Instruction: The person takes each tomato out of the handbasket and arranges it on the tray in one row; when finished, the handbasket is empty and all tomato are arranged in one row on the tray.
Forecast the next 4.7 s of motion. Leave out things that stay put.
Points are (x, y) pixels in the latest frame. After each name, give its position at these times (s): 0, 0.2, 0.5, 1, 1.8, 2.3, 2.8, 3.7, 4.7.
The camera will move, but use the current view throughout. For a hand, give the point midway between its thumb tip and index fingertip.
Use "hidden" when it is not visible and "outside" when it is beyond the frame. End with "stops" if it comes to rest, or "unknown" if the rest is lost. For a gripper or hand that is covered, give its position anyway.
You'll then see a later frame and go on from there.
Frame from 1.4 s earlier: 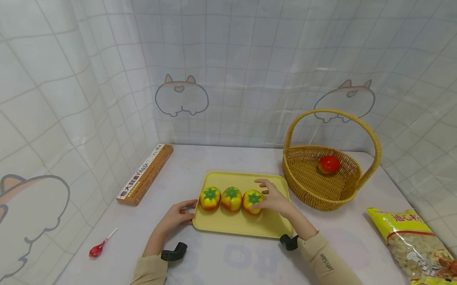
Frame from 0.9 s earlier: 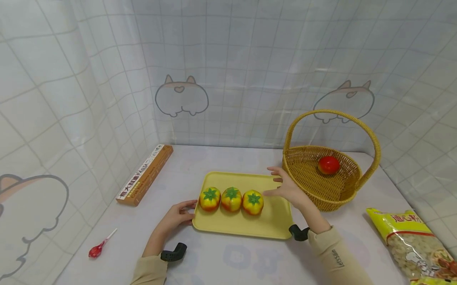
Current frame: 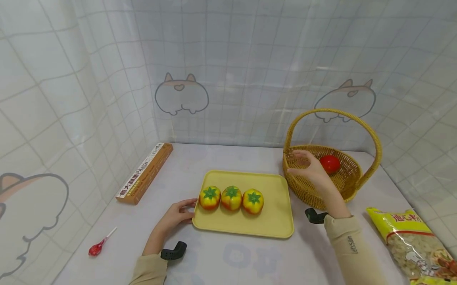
right hand: (286, 161) (293, 155) (300, 150) (307, 140) (317, 134) (322, 142) (322, 150) (321, 158) (323, 148)

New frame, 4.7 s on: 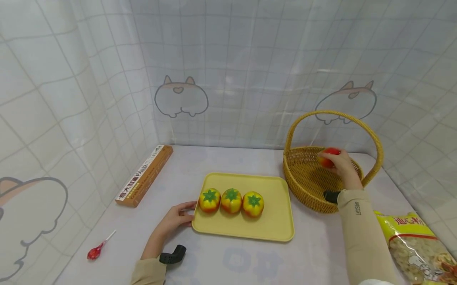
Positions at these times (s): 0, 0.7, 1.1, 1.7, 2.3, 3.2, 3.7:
red and yellow tomato: (329, 158) (323, 148) (320, 148) (308, 156) (291, 172) (277, 201) (274, 205)
right hand: (324, 150) (320, 140) (318, 142) (304, 151) (285, 169) (271, 201) (269, 205)

